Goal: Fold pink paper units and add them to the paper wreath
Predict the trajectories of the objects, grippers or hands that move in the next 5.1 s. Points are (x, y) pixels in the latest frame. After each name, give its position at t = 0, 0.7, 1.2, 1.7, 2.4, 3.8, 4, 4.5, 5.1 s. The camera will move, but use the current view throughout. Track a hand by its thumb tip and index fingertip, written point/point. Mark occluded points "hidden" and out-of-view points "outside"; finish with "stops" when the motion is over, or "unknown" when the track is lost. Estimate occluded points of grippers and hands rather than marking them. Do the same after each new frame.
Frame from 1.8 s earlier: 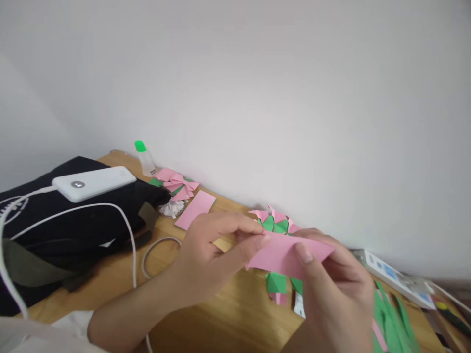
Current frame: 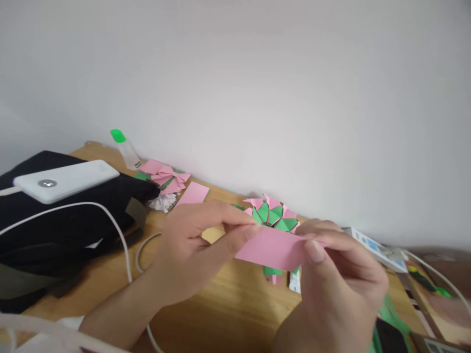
pink paper sheet: (272, 248) (263, 224) (254, 259) (242, 257) (261, 231) (261, 246) (261, 245) (266, 248) (257, 236)
left hand: (249, 223)/(254, 235) (242, 201)/(242, 210) (250, 235)/(246, 243) (256, 226)/(245, 251) (259, 229)/(260, 220) (263, 229)/(267, 241) (261, 232)/(264, 245) (257, 220)/(261, 225) (241, 204)/(248, 211)
right hand: (305, 239)/(308, 246) (275, 220)/(273, 237) (264, 244)/(274, 271) (261, 243)/(261, 270) (275, 230)/(294, 193) (274, 238)/(272, 242) (275, 239)/(272, 244) (285, 236)/(282, 245) (310, 236)/(307, 234)

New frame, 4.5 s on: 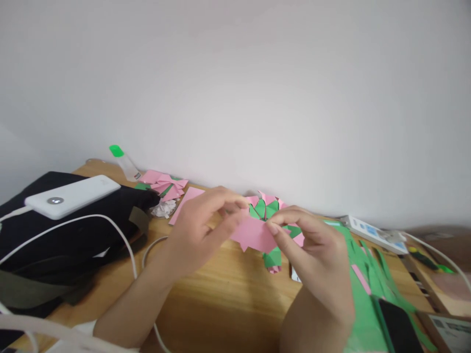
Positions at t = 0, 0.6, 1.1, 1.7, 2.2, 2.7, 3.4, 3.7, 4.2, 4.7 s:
pink paper sheet: (254, 234) (245, 224) (246, 225) (242, 236) (244, 253) (248, 238) (248, 250) (251, 247) stops
left hand: (244, 211)/(249, 215) (229, 197)/(235, 203) (236, 202)/(242, 203) (245, 210)/(242, 216) (248, 222)/(252, 217) (248, 223)/(251, 223) (251, 229)/(246, 243) stops
right hand: (271, 223)/(268, 231) (292, 220)/(289, 218) (264, 240)/(267, 207) (272, 229)/(274, 196) (266, 222)/(262, 221) (265, 224)/(265, 220) (266, 236)/(259, 231) (267, 236)/(262, 230) (265, 233)/(262, 228) (265, 236)/(262, 225)

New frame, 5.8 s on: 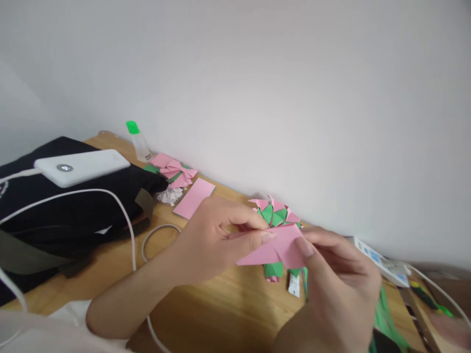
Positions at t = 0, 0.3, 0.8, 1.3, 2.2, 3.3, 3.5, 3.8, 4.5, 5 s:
pink paper sheet: (275, 247) (268, 253) (273, 263) (273, 266) (275, 278) (267, 244) (292, 264) (299, 258) (279, 243) (284, 257)
left hand: (268, 230)/(260, 249) (264, 239)/(262, 250) (264, 244)/(269, 255) (267, 241)/(272, 246) (269, 237)/(270, 251) (268, 224)/(283, 230) (309, 298)/(307, 211) (305, 283)/(295, 216) (289, 253)/(292, 231) (287, 253)/(294, 245)
right hand: (295, 239)/(299, 237) (284, 245)/(283, 252) (285, 253)/(276, 264) (286, 254)/(279, 267) (301, 253)/(300, 252) (294, 244)/(287, 238) (297, 238)/(291, 244) (287, 241)/(294, 240) (303, 243)/(312, 220) (290, 244)/(295, 244)

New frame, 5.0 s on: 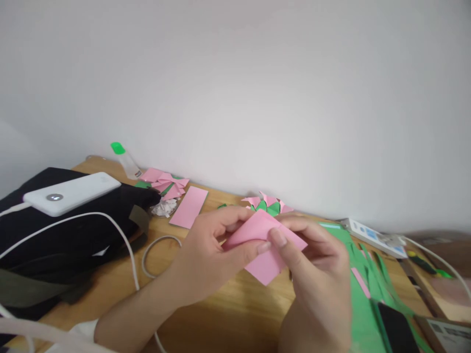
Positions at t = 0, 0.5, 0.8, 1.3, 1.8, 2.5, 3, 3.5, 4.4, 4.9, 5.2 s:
pink paper sheet: (264, 244) (263, 239) (266, 242) (267, 242) (267, 243) (266, 240) (265, 239) (263, 235) (263, 234) (263, 236) (265, 244)
left hand: (267, 240)/(272, 232) (270, 249)/(271, 234) (265, 237)/(271, 236) (271, 235)/(270, 233) (268, 234)/(270, 233) (270, 230)/(268, 229) (270, 234)/(270, 228) (263, 227)/(267, 216) (260, 226)/(266, 218) (262, 228)/(272, 222) (266, 233)/(273, 226)

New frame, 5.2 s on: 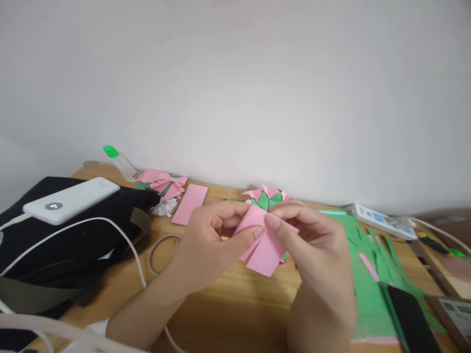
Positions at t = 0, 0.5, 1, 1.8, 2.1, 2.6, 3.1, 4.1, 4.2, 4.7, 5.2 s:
pink paper sheet: (264, 238) (258, 244) (266, 231) (252, 227) (256, 230) (256, 250) (252, 243) (252, 245) (254, 244) (268, 235) (248, 241)
left hand: (265, 227)/(272, 219) (253, 214)/(251, 229) (267, 222)/(265, 227) (244, 203)/(243, 211) (243, 205)/(246, 211) (253, 226)/(258, 238) (240, 218)/(245, 225) (254, 230)/(261, 247) (249, 226)/(257, 241) (230, 210)/(238, 203) (247, 217)/(253, 214)
right hand: (269, 217)/(268, 224) (265, 223)/(266, 236) (274, 212)/(273, 224) (275, 225)/(277, 239) (278, 228)/(281, 244) (269, 227)/(267, 235) (283, 223)/(280, 225) (277, 234)/(275, 244) (280, 232)/(279, 242) (295, 230)/(294, 239) (270, 222)/(267, 213)

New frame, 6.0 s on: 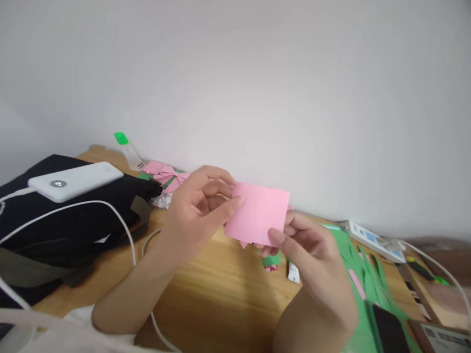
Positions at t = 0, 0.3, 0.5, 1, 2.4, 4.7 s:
pink paper sheet: (258, 214) (267, 216) (273, 213) (272, 214) (278, 237) (264, 238)
left hand: (241, 200)/(237, 190) (257, 227)/(260, 207) (269, 250)/(280, 212) (260, 233)/(277, 212) (271, 232)/(284, 219) (264, 223)/(274, 219)
right hand: (268, 230)/(267, 238) (269, 221)/(263, 230) (278, 219)/(270, 222) (266, 233)/(277, 205) (274, 230)/(277, 232) unknown

